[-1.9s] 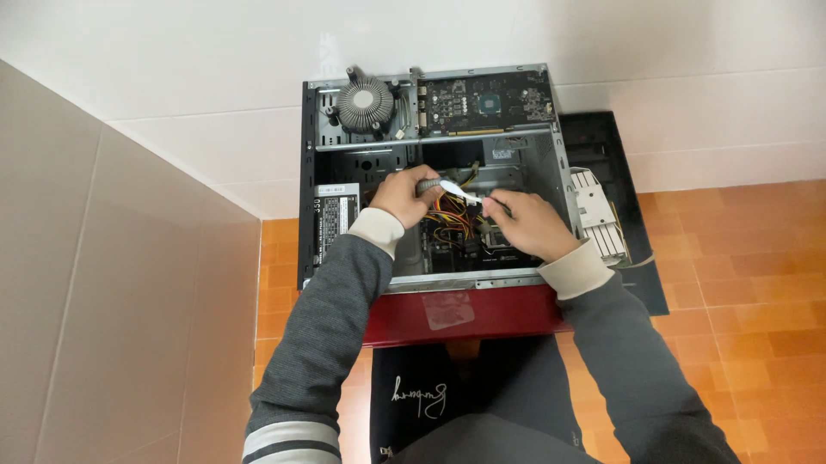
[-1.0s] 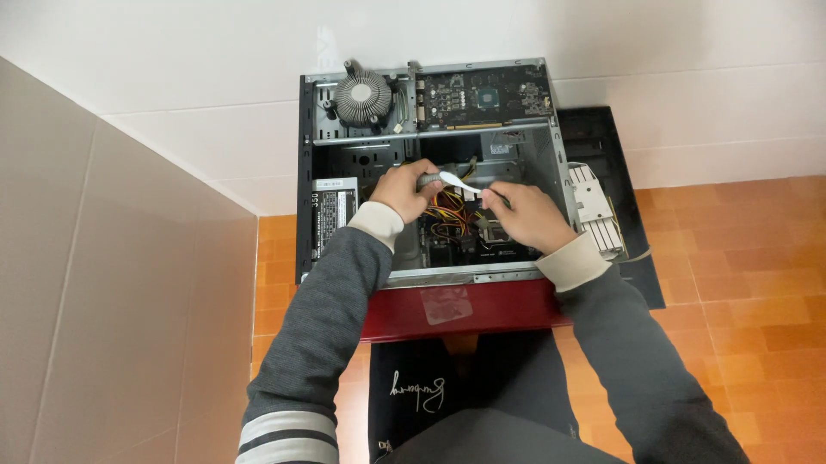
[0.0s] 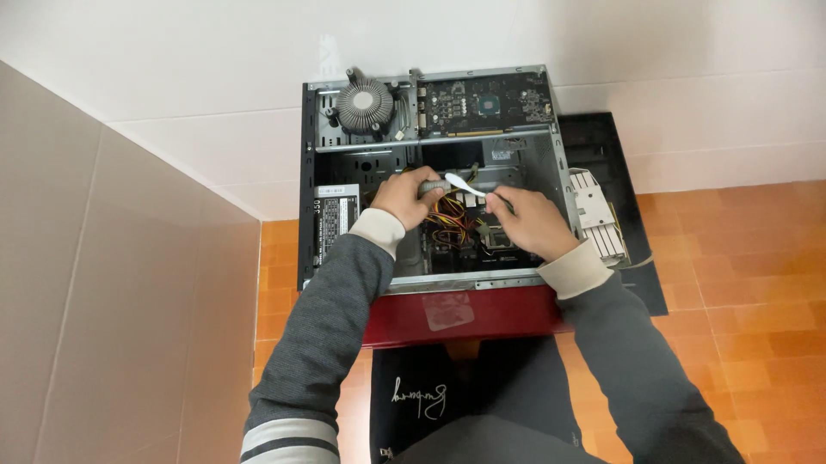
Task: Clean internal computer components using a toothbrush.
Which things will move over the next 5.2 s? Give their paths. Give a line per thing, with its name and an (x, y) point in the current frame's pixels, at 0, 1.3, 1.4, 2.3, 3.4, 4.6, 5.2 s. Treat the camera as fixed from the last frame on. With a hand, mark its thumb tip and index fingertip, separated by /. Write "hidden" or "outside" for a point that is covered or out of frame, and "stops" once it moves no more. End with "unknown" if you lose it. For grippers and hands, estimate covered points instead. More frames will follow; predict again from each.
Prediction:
white and green toothbrush: (479, 192) (468, 205) (467, 205) (471, 198) stops
right hand: (488, 197)/(490, 216) (480, 211)/(466, 204) (478, 214)/(463, 204) (483, 204)/(478, 212) (488, 203)/(488, 215) stops

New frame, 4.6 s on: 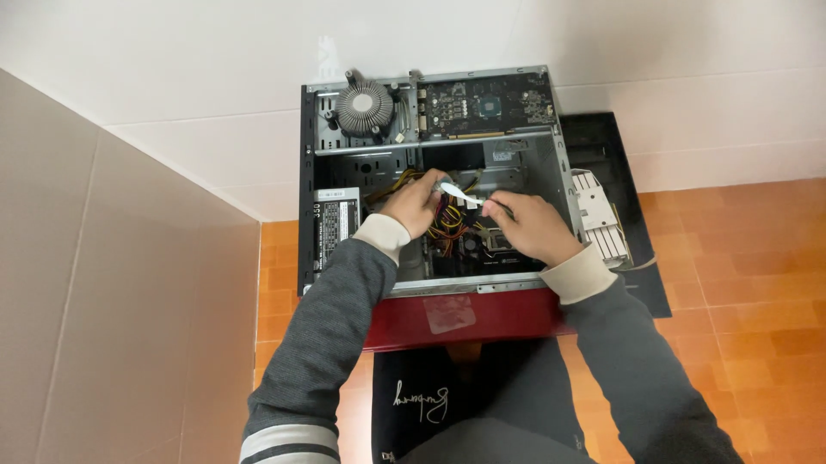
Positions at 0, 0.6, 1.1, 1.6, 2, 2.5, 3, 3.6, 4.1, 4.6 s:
left hand: (437, 195)/(447, 184) (439, 197)/(448, 181) (443, 203)/(448, 174) (443, 206)/(444, 175) (441, 208)/(446, 172) (440, 207)/(447, 172) (446, 195)/(440, 168) (451, 199)/(439, 176) (444, 198)/(437, 169) (446, 194)/(443, 167)

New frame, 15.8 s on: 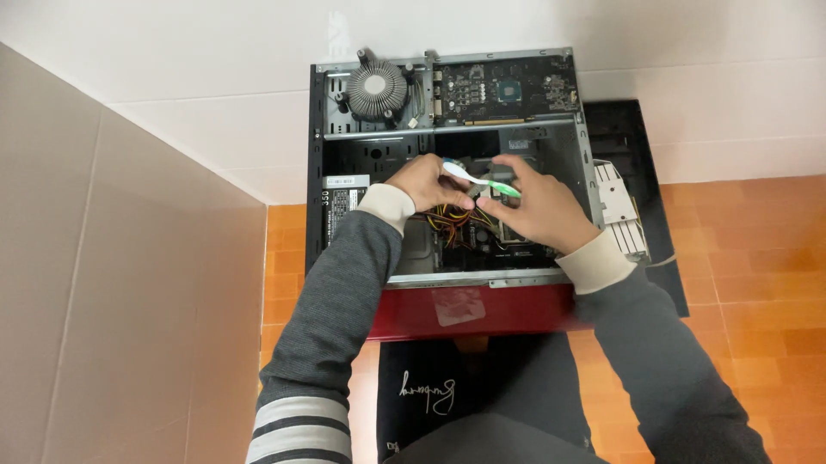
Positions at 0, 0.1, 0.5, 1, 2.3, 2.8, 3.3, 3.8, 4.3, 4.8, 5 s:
left hand: (476, 207)/(470, 189) (474, 207)/(471, 190) (462, 205)/(459, 190) (438, 236)/(423, 197) (446, 184)/(462, 179) (449, 171)/(452, 173) stops
right hand: (481, 204)/(490, 167) (477, 208)/(489, 167) (487, 197)/(500, 188) (494, 196)/(505, 188) (492, 194)/(483, 160) (485, 175)/(507, 200) stops

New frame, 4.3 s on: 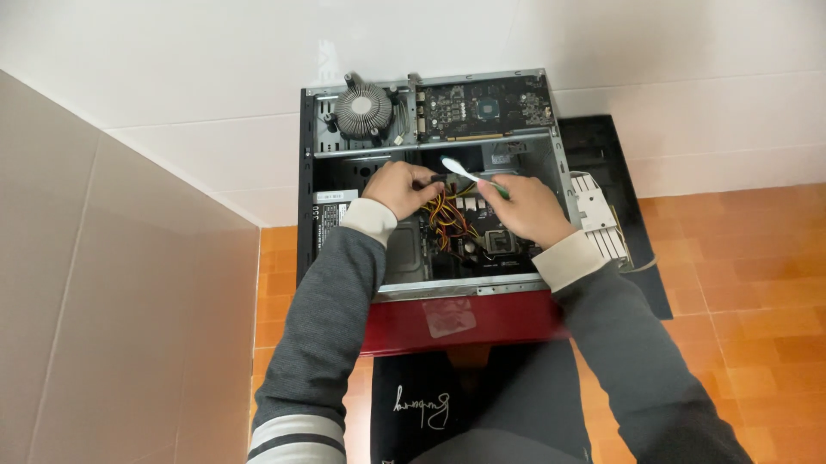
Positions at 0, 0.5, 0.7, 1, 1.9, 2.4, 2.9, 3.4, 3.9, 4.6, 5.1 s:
left hand: (438, 188)/(440, 185) (438, 187)/(439, 184) (439, 187)/(440, 183) (440, 188)/(441, 184) (443, 189)/(443, 192) (444, 191)/(445, 187) (444, 192)/(445, 183) (450, 202)/(446, 193) stops

